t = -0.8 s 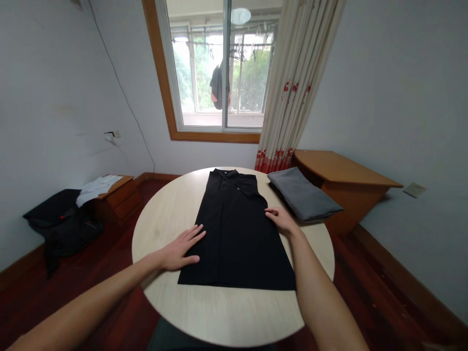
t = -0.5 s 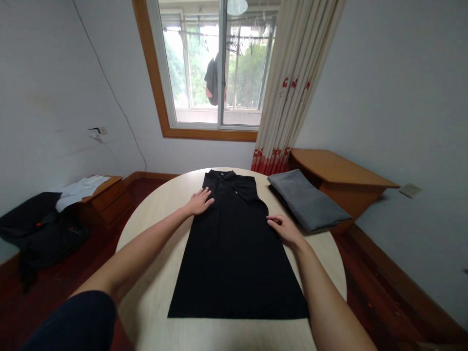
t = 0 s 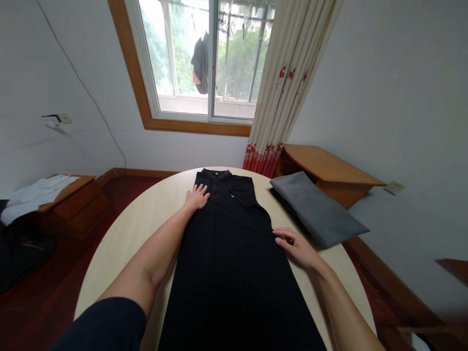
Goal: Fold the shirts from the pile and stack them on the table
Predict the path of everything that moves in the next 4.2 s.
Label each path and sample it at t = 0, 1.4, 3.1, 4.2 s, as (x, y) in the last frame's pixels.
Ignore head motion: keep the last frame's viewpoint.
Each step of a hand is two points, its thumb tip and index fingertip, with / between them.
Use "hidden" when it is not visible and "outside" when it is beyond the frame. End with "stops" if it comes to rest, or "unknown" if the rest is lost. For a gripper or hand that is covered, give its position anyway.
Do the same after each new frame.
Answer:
black polo shirt: (230, 249) (229, 254) (219, 244) (221, 237)
left hand: (208, 194)/(206, 187) (214, 268)/(211, 245) (247, 330)/(247, 322) (234, 307)/(232, 302)
right hand: (275, 239)/(271, 234) (274, 283)/(266, 271) (240, 183)/(239, 182) (219, 189)/(224, 182)

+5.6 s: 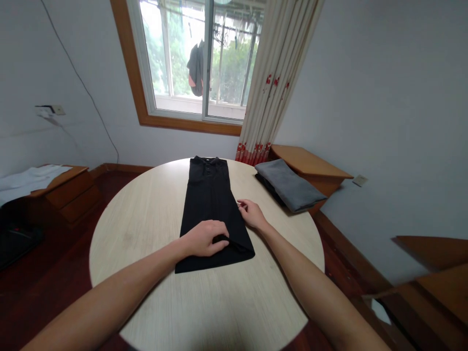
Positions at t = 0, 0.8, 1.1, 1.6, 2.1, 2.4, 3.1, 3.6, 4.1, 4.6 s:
black polo shirt: (212, 210) (210, 210) (210, 210) (212, 210) (216, 212) (216, 210) (219, 220) (217, 218) (222, 212) (213, 211)
left hand: (227, 243)/(228, 242) (218, 241)/(219, 242) (219, 241)/(219, 242) (222, 244)/(223, 245) (233, 255)/(232, 258) (228, 235)/(231, 230) (207, 247)/(217, 230) (187, 237)/(204, 232) (195, 197)/(194, 201) (193, 208)/(192, 202)
right hand: (240, 207)/(234, 202) (225, 199)/(225, 194) (226, 201)/(225, 200) (233, 200)/(236, 202) (234, 205)/(235, 200) (234, 211)/(234, 200) (232, 227)/(225, 217) (243, 229)/(235, 226) (245, 202)/(245, 205) (235, 211)/(239, 209)

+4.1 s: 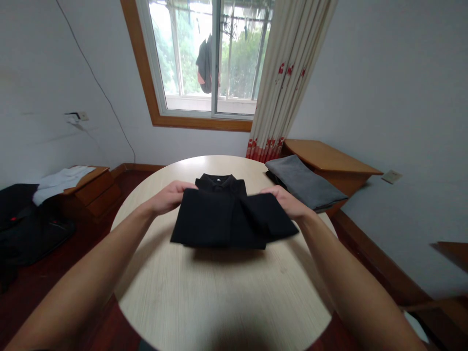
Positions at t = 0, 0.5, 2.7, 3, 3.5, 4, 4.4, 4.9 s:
black polo shirt: (228, 213) (221, 210) (221, 231) stops
left hand: (200, 197)/(199, 201) (200, 207)/(199, 201) (200, 199)/(199, 189) (197, 192)/(196, 186) (196, 196)/(195, 187) unknown
right hand: (252, 202)/(253, 206) (243, 211)/(247, 208) (240, 204)/(241, 193) (242, 200)/(241, 190) (239, 202)/(239, 191) stops

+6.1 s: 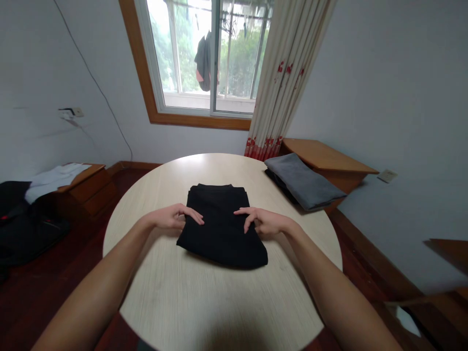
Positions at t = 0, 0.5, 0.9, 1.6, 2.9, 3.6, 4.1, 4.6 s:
black polo shirt: (221, 224) (217, 201) (217, 201) (218, 212) (211, 233) (217, 248) (257, 151) (301, 169)
left hand: (191, 228)/(202, 226) (196, 196)/(192, 195) (196, 206)/(193, 195) (220, 211)/(218, 200) (212, 212)/(209, 203) (220, 227)/(228, 208) (197, 193)/(196, 188) (204, 199)/(203, 196)
right hand: (257, 232)/(245, 234) (241, 194)/(244, 194) (242, 199)/(244, 192) (220, 210)/(220, 198) (232, 206)/(238, 200) (233, 219)/(226, 210) (270, 136)/(276, 134) (319, 172)/(333, 171)

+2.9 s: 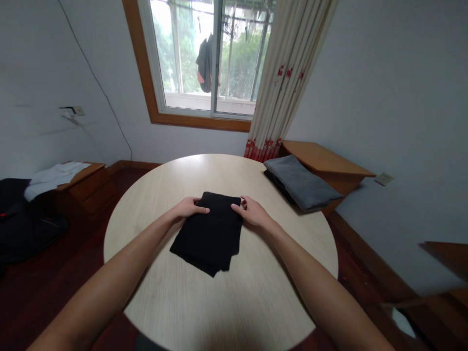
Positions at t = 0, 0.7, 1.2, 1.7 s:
black polo shirt: (211, 232) (216, 246) (257, 153) (299, 171)
left hand: (212, 211)/(209, 202) (219, 225)/(228, 207) (197, 192)/(196, 187) (203, 199)/(203, 196)
right hand: (232, 205)/(238, 200) (232, 218)/(226, 209) (270, 138)/(275, 136) (316, 174)/(330, 173)

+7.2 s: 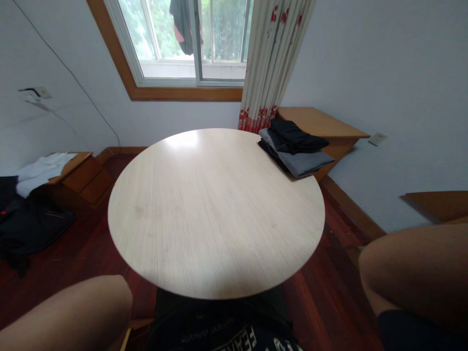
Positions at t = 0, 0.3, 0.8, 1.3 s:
black polo shirt: (296, 137) (296, 137) (292, 135) (244, 135)

